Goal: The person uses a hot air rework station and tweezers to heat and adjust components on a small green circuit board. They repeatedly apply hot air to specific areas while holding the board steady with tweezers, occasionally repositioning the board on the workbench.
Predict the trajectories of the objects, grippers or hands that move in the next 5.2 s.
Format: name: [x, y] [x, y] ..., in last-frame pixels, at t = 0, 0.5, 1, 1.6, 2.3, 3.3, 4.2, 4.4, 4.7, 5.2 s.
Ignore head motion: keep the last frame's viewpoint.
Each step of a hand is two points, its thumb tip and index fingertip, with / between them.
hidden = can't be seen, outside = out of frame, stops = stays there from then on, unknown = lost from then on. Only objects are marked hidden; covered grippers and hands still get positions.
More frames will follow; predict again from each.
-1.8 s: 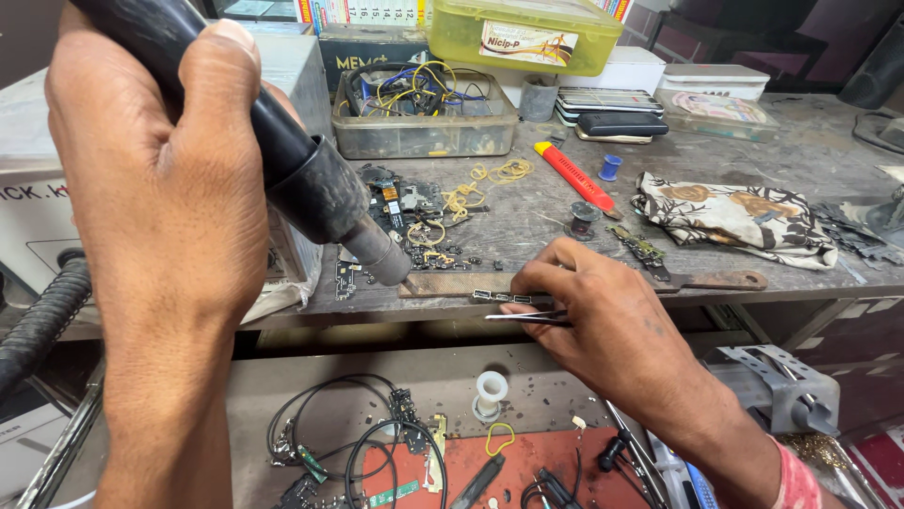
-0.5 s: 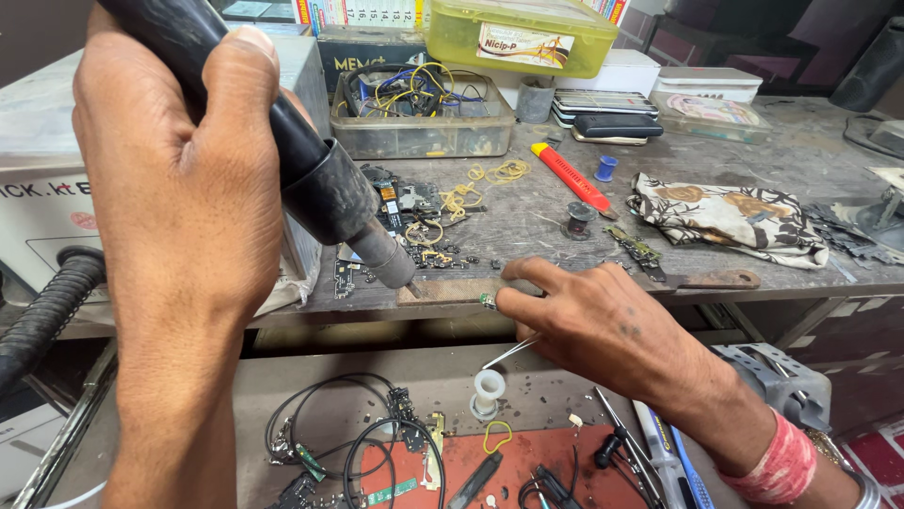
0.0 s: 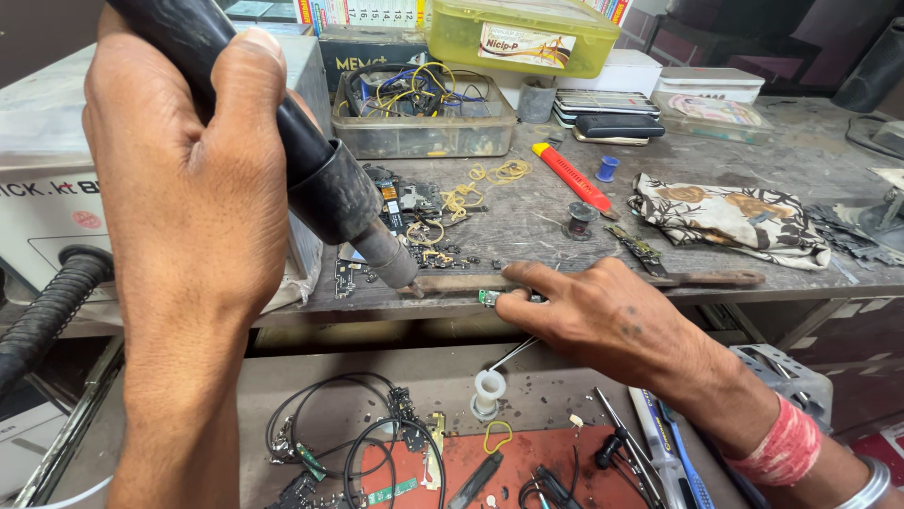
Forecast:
metal tweezers: [520, 348] [515, 347] [512, 335] [506, 314] [509, 333] [555, 286] [575, 264] [581, 262] [581, 274] [580, 279]
small green circuit board: [497, 298] [492, 302] [485, 296] [488, 291] [479, 286] [492, 295] stops
long rusty flat metal file: [494, 283] [496, 279] [495, 274] [476, 263] [487, 264] [488, 265] [518, 267] [520, 261] [505, 270] [505, 279]
left hand: [250, 42]/[227, 53] [258, 52]/[238, 51] [263, 48]/[244, 60] [274, 49]/[255, 61] [273, 50]/[247, 66] [271, 49]/[250, 64] [275, 46]/[258, 56] [277, 47]/[255, 64] [278, 51]/[256, 74] [270, 50]/[248, 59]
right hand: [543, 325]/[515, 301] [543, 322]/[505, 298] [542, 310]/[514, 284] [539, 297]/[495, 268] [541, 317]/[511, 291] [515, 308]/[507, 264] [549, 281]/[522, 253] [549, 273]/[524, 253] [546, 286]/[520, 270] [546, 292]/[521, 275]

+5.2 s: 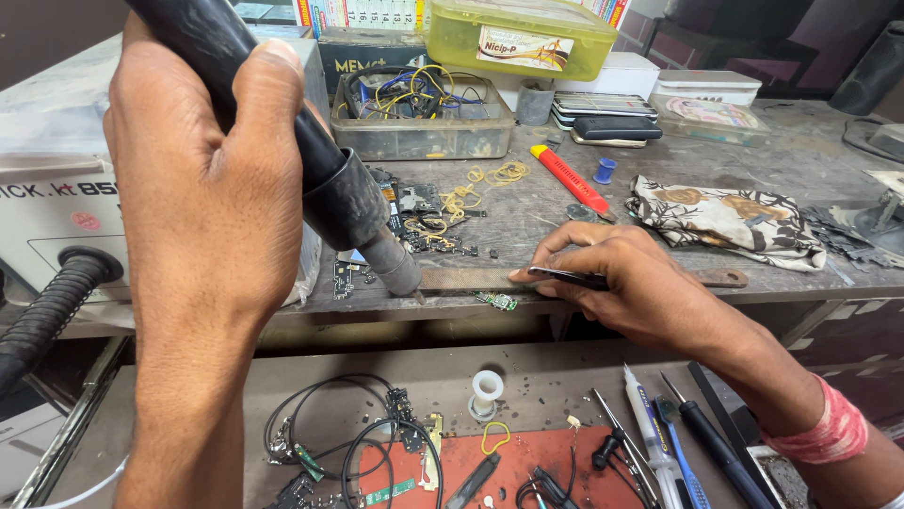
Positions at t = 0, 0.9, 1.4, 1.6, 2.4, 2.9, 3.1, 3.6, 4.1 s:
black hot air gun handpiece: [312, 150] [313, 155] [321, 157] [324, 156] [302, 94] [314, 89] [334, 91] [379, 97] [395, 107]
metal tweezers: [576, 279] [544, 298] [540, 301] [538, 303] [635, 253] [626, 297] [635, 294] [624, 307] [610, 315]
long rusty flat metal file: [501, 279] [562, 275] stops
left hand: [267, 53]/[246, 62] [275, 49]/[259, 72] [286, 52]/[271, 73] [286, 57]/[273, 63] [341, 66]/[318, 52] [361, 60]/[330, 38] [383, 81]/[345, 91] [425, 85]/[381, 73] [444, 92]/[399, 71]
right hand: [542, 291]/[518, 275] [509, 320]/[505, 290] [505, 329]/[500, 292] [499, 333]/[495, 295] [601, 215]/[537, 253] [641, 236]/[586, 296] [613, 267]/[582, 287] [597, 292]/[578, 297] [581, 311]/[579, 304]

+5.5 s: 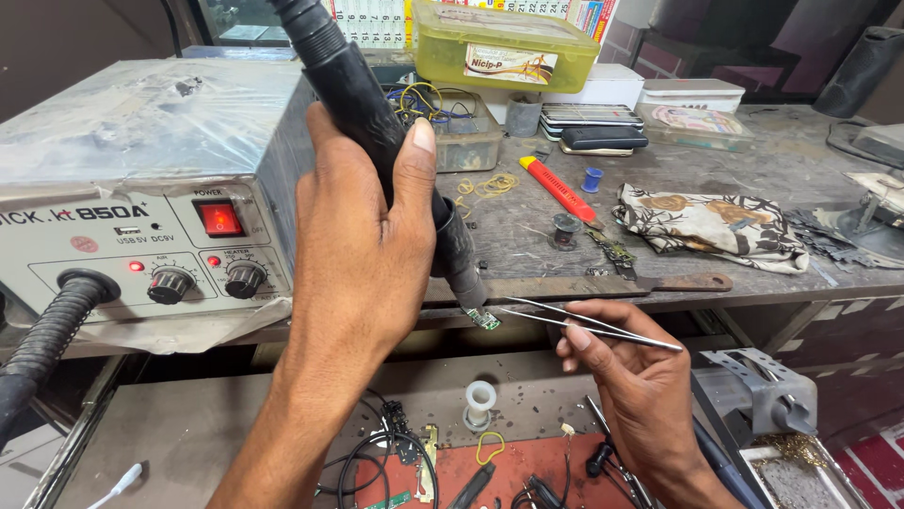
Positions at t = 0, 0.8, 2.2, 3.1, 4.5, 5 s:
black hot air gun handpiece: [379, 139] [385, 138] [389, 148] [380, 142] [406, 149] [403, 147]
left hand: [422, 130]/[384, 129] [426, 133]/[386, 117] [425, 133]/[384, 117] [416, 125]/[377, 111] [442, 143]/[411, 129] [437, 140]/[406, 126]
right hand: [575, 337]/[572, 310] [579, 339]/[574, 319] [588, 335]/[580, 321] stops

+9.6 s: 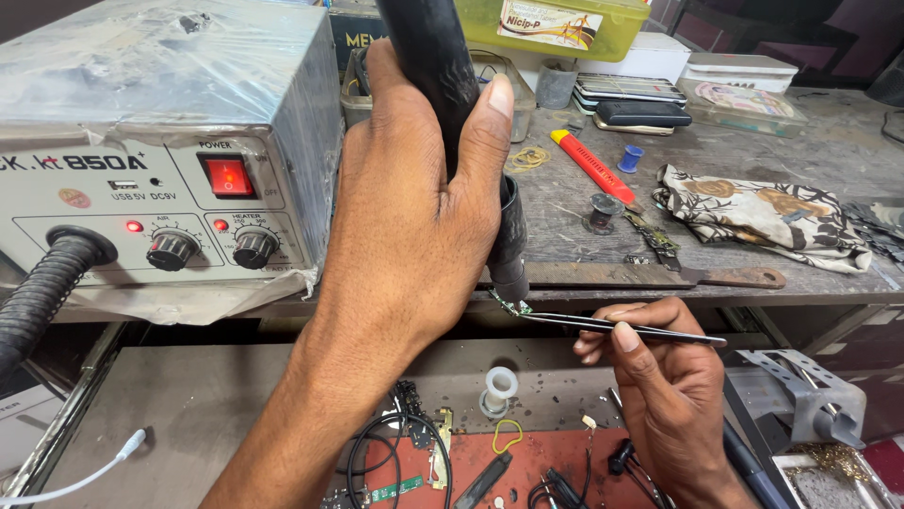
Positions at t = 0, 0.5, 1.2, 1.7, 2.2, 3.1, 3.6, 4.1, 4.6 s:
metal tweezers: [624, 328] [621, 328] [621, 329] [625, 326] [624, 328] [626, 330] [628, 332] [628, 341] [635, 344]
left hand: [499, 87]/[455, 73] [497, 93]/[454, 74] [497, 93]/[459, 76] [499, 90]/[455, 69] [495, 94]/[458, 80] [496, 90]/[456, 76] [497, 91]/[454, 75] [498, 89]/[454, 74] [492, 83]/[445, 56]
right hand: [627, 330]/[620, 322] [620, 334]/[614, 323] [619, 334]/[616, 324] [625, 332]/[620, 322] [622, 333]/[619, 321] [619, 334]/[616, 324] [617, 339]/[617, 325] [613, 347]/[618, 333] [617, 351]/[624, 334]

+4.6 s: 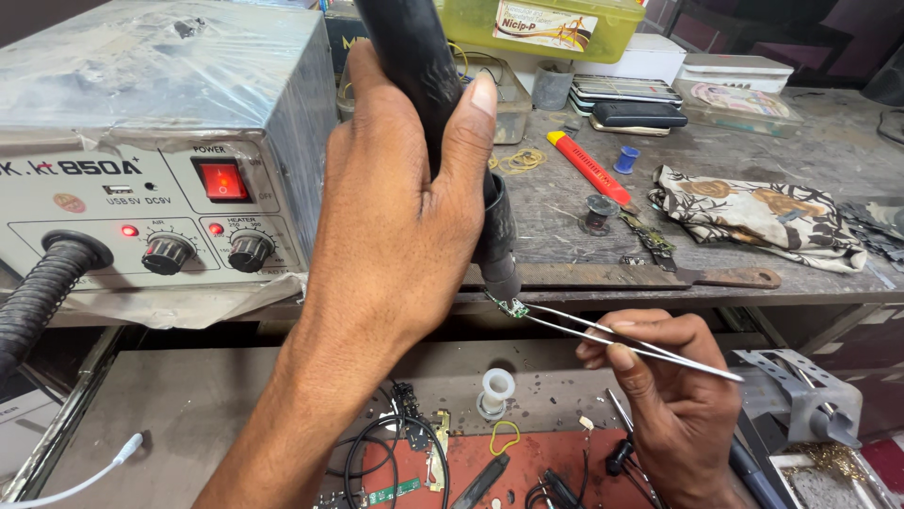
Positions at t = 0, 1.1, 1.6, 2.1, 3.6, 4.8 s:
left hand: [483, 85]/[437, 58] [474, 78]/[431, 69] [481, 86]/[444, 79] [487, 86]/[442, 76] [482, 82]/[441, 66] [479, 81]/[439, 64]

